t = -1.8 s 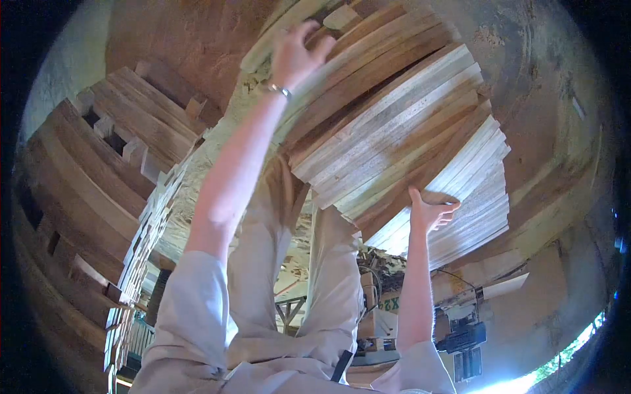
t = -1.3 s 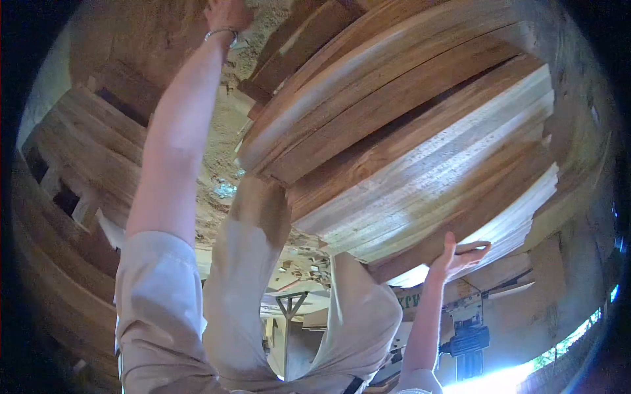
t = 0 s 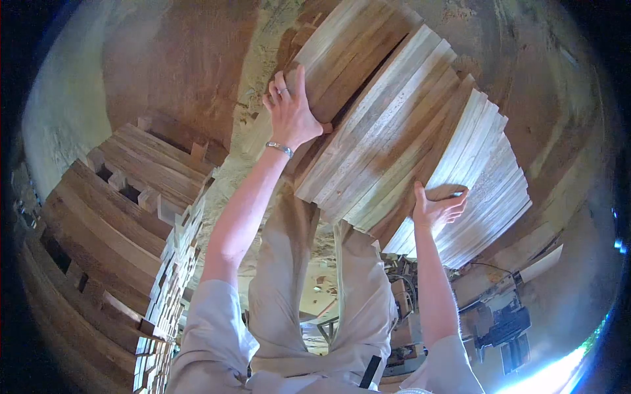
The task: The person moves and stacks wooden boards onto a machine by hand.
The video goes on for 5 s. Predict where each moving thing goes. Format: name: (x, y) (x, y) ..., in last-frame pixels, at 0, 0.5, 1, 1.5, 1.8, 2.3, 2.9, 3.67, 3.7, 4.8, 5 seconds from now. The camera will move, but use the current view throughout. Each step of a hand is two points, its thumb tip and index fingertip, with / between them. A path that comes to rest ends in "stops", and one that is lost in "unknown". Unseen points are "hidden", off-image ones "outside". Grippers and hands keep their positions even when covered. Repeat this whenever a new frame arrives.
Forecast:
bundle of curved wooden boards: (449, 169) (450, 170) (474, 302) outside outside outside outside outside stops
bundle of curved wooden boards: (330, 77) (332, 70) (235, 242) (462, 371) hidden outside (407, 386) (408, 380) stops
left hand: (326, 126)/(302, 69) (336, 111)/(305, 51) (251, 357)/(207, 280) outside unknown
right hand: (416, 182)/(470, 191) (419, 195)/(476, 191) (464, 343)/(474, 291) outside outside outside outside outside outside outside/(344, 391) outside/(346, 390)

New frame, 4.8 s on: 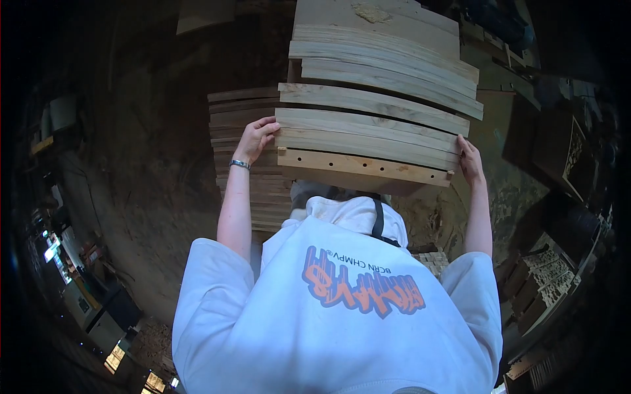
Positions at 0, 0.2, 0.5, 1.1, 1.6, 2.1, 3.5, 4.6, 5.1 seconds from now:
left hand: (276, 124)/(279, 118) (276, 123)/(280, 117) (279, 99)/(282, 99) (277, 104)/(279, 99) (266, 74)/(272, 76) (276, 87)/(279, 85) (280, 64)/(287, 66) (279, 49)/(283, 51) (279, 57)/(281, 56)
right hand: (460, 137)/(453, 138) (460, 136)/(451, 136) (463, 121)/(458, 123) (459, 124)/(453, 126) (476, 107)/(470, 106) (461, 110)/(458, 109) (463, 98)/(458, 100) (466, 84)/(459, 84) (465, 88)/(459, 88)

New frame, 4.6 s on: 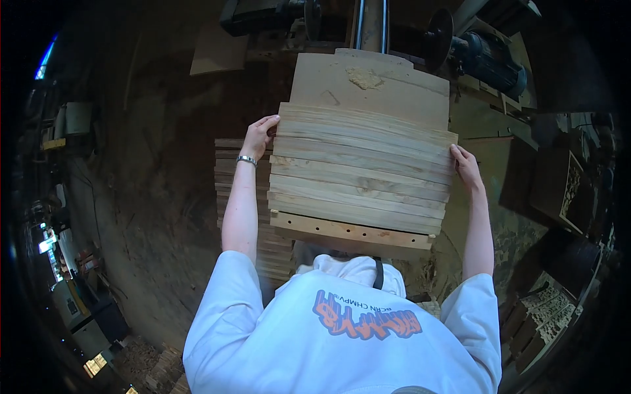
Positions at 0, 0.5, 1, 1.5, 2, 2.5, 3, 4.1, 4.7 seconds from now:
bundle of curved wooden boards: (366, 141) (367, 141) (366, 139) (366, 139) (366, 138) (366, 134) (368, 131) (353, 126) (350, 124)
wooden sliding saw carriage: (365, 146) (365, 146) (365, 146) (365, 146) (365, 143) (366, 136) (367, 131) (356, 120) (352, 114)
left hand: (277, 116)/(281, 117) (276, 123)/(279, 121) (274, 160)/(277, 154) (270, 194)/(264, 181) (392, 140)/(383, 115) (387, 122)/(377, 101) (383, 113)/(376, 97) (377, 109)/(366, 89) (371, 109)/(364, 85)
right hand: (452, 147)/(447, 146) (450, 151)/(446, 151) (445, 191)/(441, 185) (437, 196)/(451, 195) (343, 213)/(364, 197) (350, 210)/(365, 196) (353, 209)/(367, 196) (349, 216)/(362, 202) (346, 213)/(368, 192)

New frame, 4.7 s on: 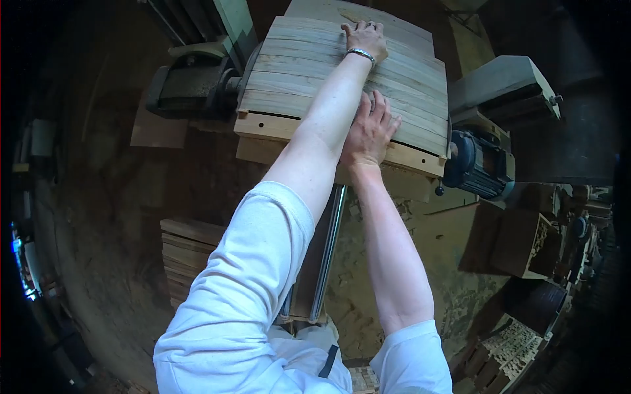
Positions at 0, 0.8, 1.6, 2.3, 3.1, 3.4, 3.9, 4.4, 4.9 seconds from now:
bundle of curved wooden boards: (343, 107) (338, 195) (300, 340) (308, 364) outside outside outside outside outside
bundle of curved wooden boards: (353, 55) (350, 124) (309, 301) (313, 295) outside hidden outside outside outside
wooden sliding saw carriage: (350, 67) (338, 132) (317, 259) (307, 271) (307, 271) (307, 271) hidden hidden hidden
left hand: (378, 41)/(376, 24) (376, 109)/(371, 86) (314, 327)/(329, 306) (290, 323)/(328, 283) outside outside outside outside outside
right hand: (335, 118)/(368, 94) (314, 217)/(356, 189) (388, 320)/(407, 309) (300, 378)/(315, 349) outside/(270, 390) outside outside outside outside

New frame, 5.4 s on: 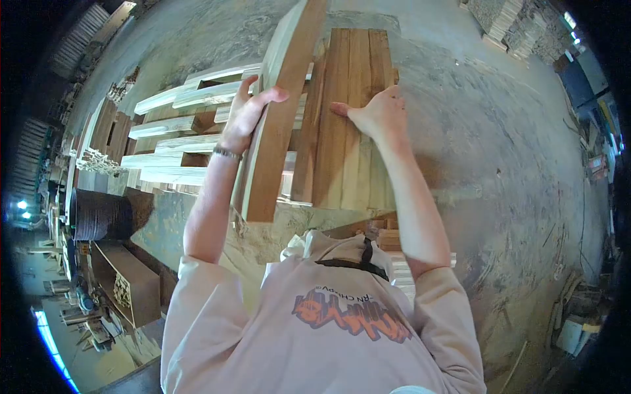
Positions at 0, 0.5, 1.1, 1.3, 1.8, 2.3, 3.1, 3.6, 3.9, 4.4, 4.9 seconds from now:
bundle of curved wooden boards: (276, 108) (288, 113) (283, 113) (283, 114) (279, 109) (276, 112) (276, 114) (301, 108) (311, 115) stops
left hand: (283, 93)/(260, 80) (322, 89)/(293, 68) (324, 98)/(304, 86) (318, 97)/(299, 85) (320, 99)/(297, 83) (295, 117)/(276, 100) (272, 103)/(261, 106) (290, 210)/(267, 141) (291, 209)/(269, 156) (274, 217)/(237, 171) (377, 311)/(393, 292)
right hand: (335, 109)/(399, 91) (347, 109)/(398, 95) (402, 94)/(384, 84) (410, 94)/(387, 81) (416, 78)/(386, 71) (421, 147)/(396, 128) unknown

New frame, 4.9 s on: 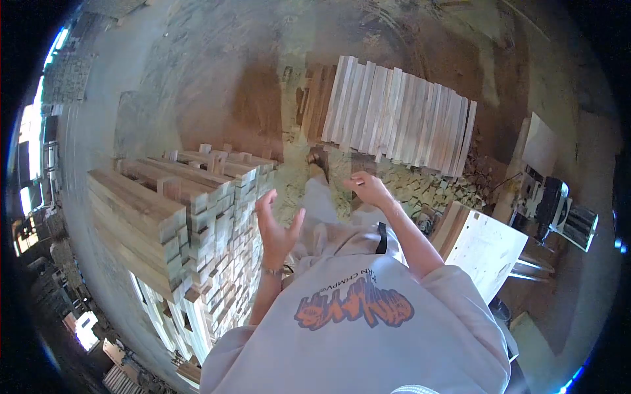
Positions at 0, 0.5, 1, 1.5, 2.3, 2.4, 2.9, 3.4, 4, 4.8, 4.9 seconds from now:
bundle of brown and pale boards: (317, 103) (317, 103) (321, 110) (317, 102) (317, 99) (322, 89) (394, 109) (408, 118) (413, 114) (422, 115) (426, 111)
left hand: (299, 211)/(274, 192) (316, 161)/(301, 167) (322, 144)/(323, 147) (320, 131)/(305, 113) (321, 129)/(306, 117) (330, 134)/(316, 123) (371, 137)/(350, 116) (352, 148)/(339, 123) (356, 141)/(340, 115) (354, 112)/(336, 91) (353, 110)/(336, 95)
right hand: (345, 183)/(354, 178) (368, 153)/(368, 160) (369, 167)/(374, 168) (371, 168)/(376, 168) (342, 150)/(350, 144) (342, 142)/(342, 141) (403, 124)/(415, 128) (406, 137)/(435, 136) (405, 135)/(434, 136) (412, 136)/(438, 136) (417, 132)/(436, 133)

